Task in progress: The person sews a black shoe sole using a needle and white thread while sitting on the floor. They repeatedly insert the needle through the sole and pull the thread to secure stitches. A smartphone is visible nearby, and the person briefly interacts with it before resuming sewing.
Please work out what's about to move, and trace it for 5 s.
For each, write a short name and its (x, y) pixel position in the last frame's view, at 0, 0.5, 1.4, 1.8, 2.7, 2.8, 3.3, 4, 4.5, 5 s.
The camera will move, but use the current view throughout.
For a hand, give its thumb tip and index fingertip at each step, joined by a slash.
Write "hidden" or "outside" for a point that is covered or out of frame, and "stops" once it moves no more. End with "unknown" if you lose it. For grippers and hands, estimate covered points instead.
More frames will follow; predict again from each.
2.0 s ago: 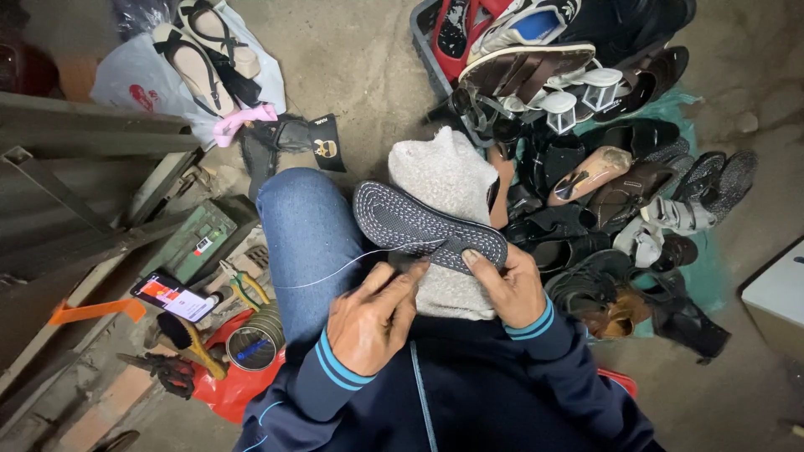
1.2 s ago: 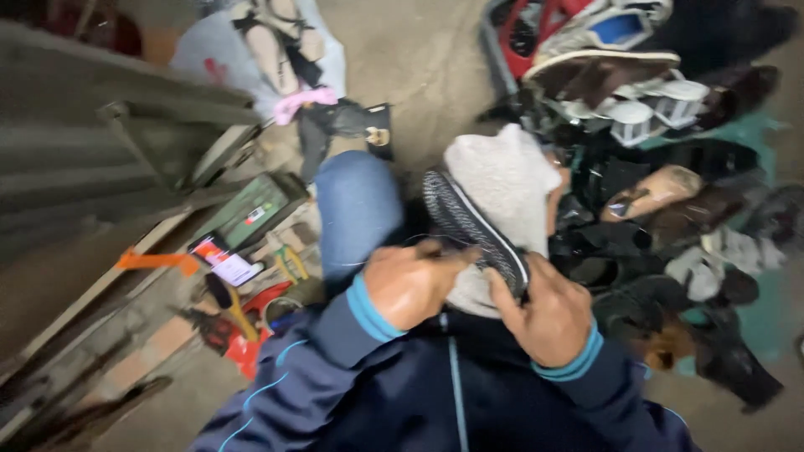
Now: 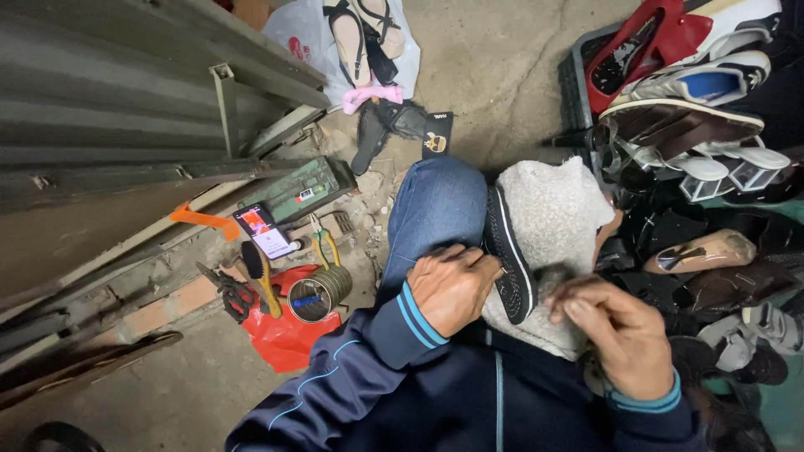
black shoe sole: (507, 255) (510, 253) (504, 254) (493, 257) (497, 258) (501, 256) (519, 251) (528, 248) (544, 245) (535, 244)
sewing needle awl: hidden hidden (494, 271) (481, 273) (452, 279) (463, 272) (489, 315) (497, 284) (507, 295) (516, 305)
white thread: (545, 301) (557, 288) (522, 271) (445, 268) (475, 268) (480, 269) (425, 267) (513, 270) (424, 260) (520, 268)
left hand: (500, 269)/(481, 278) (503, 270)/(484, 278) (495, 274)/(485, 277) (440, 296)/(393, 287) (466, 282)/(468, 250) (471, 278)/(478, 253) (513, 317)/(493, 316) (499, 293)/(494, 289) (298, 254)/(279, 264) (496, 291)/(506, 272)
right hand: (569, 304)/(559, 317) (575, 284)/(570, 274) (528, 292)/(525, 261) (528, 295)/(526, 264) (481, 324)/(517, 260) (493, 319)/(523, 272) (534, 287)/(544, 299) (557, 285)/(560, 307) (584, 282)/(583, 270) (570, 285)/(572, 274)

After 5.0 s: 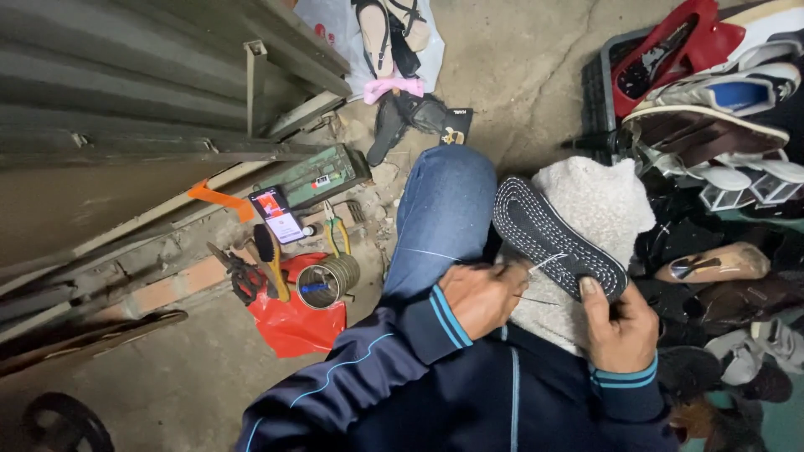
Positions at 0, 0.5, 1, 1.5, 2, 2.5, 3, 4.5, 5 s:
black shoe sole: (557, 241) (549, 246) (561, 249) (556, 255) (562, 254) (560, 273) (550, 267) (568, 247) (575, 249)
sewing needle awl: (534, 300) (539, 319) (542, 315) (545, 321) (544, 319) (548, 320) (541, 341) (554, 271) (546, 271)
white thread: (540, 264) (551, 266) (557, 268) (451, 263) (663, 296) (442, 260) (435, 263) (470, 257) hidden
left hand: (515, 285)/(526, 267) (524, 298)/(544, 286) (531, 299)/(564, 282) (532, 304)/(575, 285) (532, 303)/(571, 287) (544, 305)/(571, 293) (523, 319)/(563, 299) (531, 297)/(574, 274) (541, 294)/(568, 287)
right hand: (590, 284)/(592, 273) (686, 277)/(676, 301) (600, 339)/(616, 275) (597, 329)/(597, 291) (739, 303)/(703, 292) (583, 356)/(581, 305) (571, 341)/(581, 331) (606, 292)/(595, 288) (584, 305)/(600, 314)

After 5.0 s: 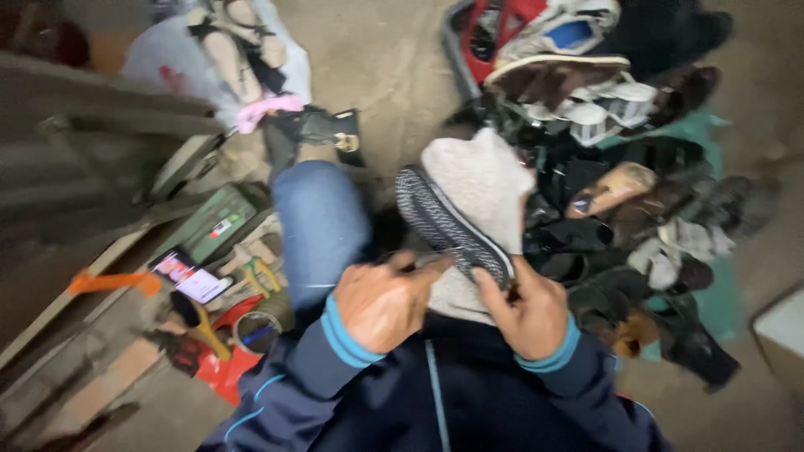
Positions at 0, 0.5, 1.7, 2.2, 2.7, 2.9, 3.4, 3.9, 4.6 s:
black shoe sole: (454, 229) (439, 228) (410, 238) (413, 236) (397, 243) (407, 245) (400, 243) (415, 237) (423, 233)
sewing needle awl: (430, 260) (428, 246) hidden hidden hidden hidden (324, 291) (402, 296) (406, 291)
white thread: hidden hidden (441, 244) (441, 250) (364, 267) (352, 266) (381, 254) (326, 283) (418, 256)
left hand: (430, 284)/(454, 268) (421, 265)/(447, 242) (389, 263)/(389, 268) (389, 268)/(393, 267) (379, 285)/(326, 283) (346, 292)/(300, 298) (355, 277)/(350, 292) (414, 300)/(418, 290) (423, 289)/(419, 286)
right hand: (480, 277)/(497, 280) (459, 286)/(488, 286) (454, 253)/(447, 237) (450, 273)/(435, 238) (451, 269)/(443, 253) (449, 278)/(442, 264) (455, 313)/(463, 311) (434, 280)/(437, 246) (457, 256)/(451, 251)

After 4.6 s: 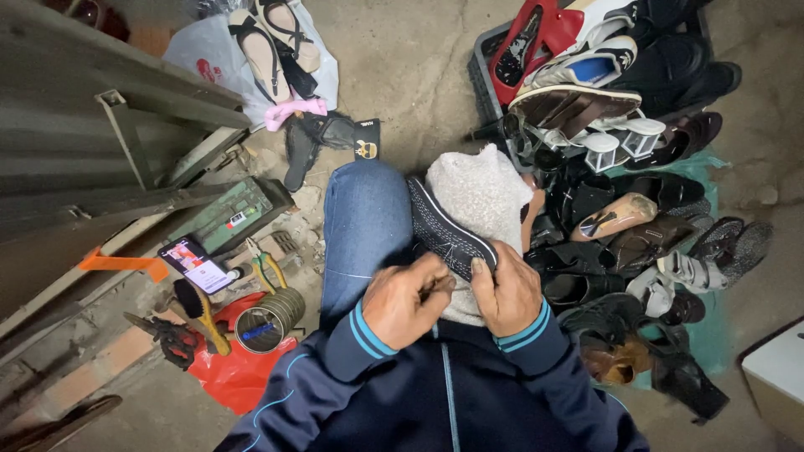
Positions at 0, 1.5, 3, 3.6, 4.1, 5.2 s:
black shoe sole: (448, 234) (456, 230) (461, 246) (468, 238) stops
sewing needle awl: (428, 288) hidden (469, 307) (462, 260) stops
white thread: (442, 255) (381, 256) (366, 266) (372, 266) (397, 254) (396, 256)
left hand: (445, 287)/(441, 284) (251, 252)/(252, 252) (441, 300)/(468, 268) (467, 284)/(478, 257) (454, 291)/(477, 261) (448, 290)/(476, 261)
right hand: (480, 258)/(473, 254) (495, 266)/(500, 267) (494, 306)/(504, 298) (500, 263)/(501, 272) (516, 262)/(514, 282) (509, 270)/(502, 257)

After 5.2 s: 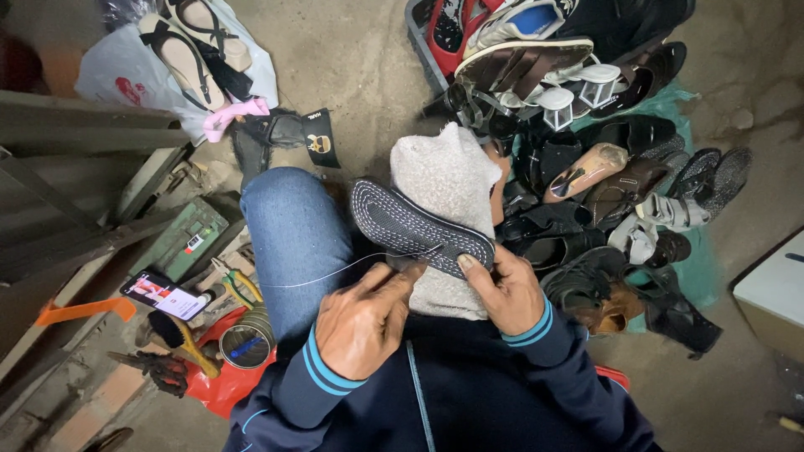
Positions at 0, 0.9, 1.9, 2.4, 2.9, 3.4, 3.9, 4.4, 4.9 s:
black shoe sole: (421, 232) (420, 232) (381, 247) (380, 247) (383, 248) (376, 253) (377, 250) (376, 250) (392, 250)
sewing needle awl: (410, 261) (414, 251) (371, 268) (373, 269) (372, 269) (345, 285) (317, 292) (354, 281) (377, 301)
white thread: (342, 269) (295, 284) (378, 263) (373, 268) (378, 265) (356, 278) (351, 272) (366, 266) (385, 272)
left hand: (400, 297)/(423, 261) (417, 276)/(436, 245) (360, 277)/(366, 267) (362, 278)/(366, 270) (358, 281)/(365, 270) (383, 291)/(337, 288) (332, 290)/(312, 306) (365, 281)/(368, 269) (388, 297)/(377, 315)
right hand: (464, 261)/(458, 247) (453, 273)/(478, 275) (428, 285)/(419, 253) (457, 303)/(447, 302) (419, 272)/(407, 253) (412, 282)/(400, 244) (437, 298)/(438, 318) (387, 317)/(397, 248) (429, 283)/(431, 283)

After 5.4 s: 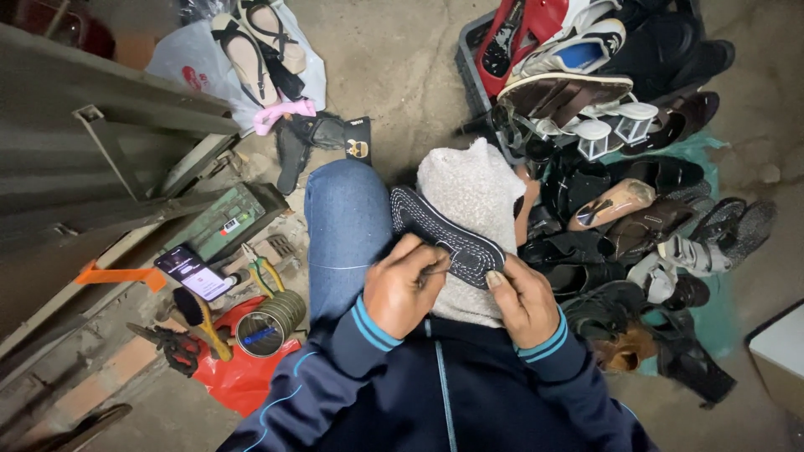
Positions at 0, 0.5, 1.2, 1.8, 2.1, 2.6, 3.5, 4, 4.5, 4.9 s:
black shoe sole: (445, 239) (449, 238) (450, 237) (453, 237) (450, 245) (448, 242) (463, 232) (464, 232) (465, 232) (458, 244)
sewing needle awl: (430, 269) (199, 307) (461, 305) (465, 305) (461, 315) (467, 306) (448, 297) hidden hidden hidden
white thread: (345, 266) (338, 275) (360, 272) (357, 270) (357, 271) (354, 274) (452, 266) (386, 270) (374, 273) (387, 288)
left hand: (443, 262)/(445, 262) (177, 280)/(180, 332) (454, 281)/(460, 282) (456, 281)/(467, 270) (457, 285)/(470, 275) (454, 289)/(466, 267) (437, 281)/(444, 271) (357, 270)/(362, 247) (297, 231)/(310, 234) (313, 227)/(315, 214)
right hand: (493, 274)/(477, 259) (501, 268)/(483, 255) (516, 282)/(511, 262) (519, 296)/(510, 246) (485, 307)/(481, 277) (492, 292)/(489, 273) (516, 259)/(509, 258) (518, 258)/(511, 256) (518, 257)/(513, 263) (509, 253)/(508, 263)

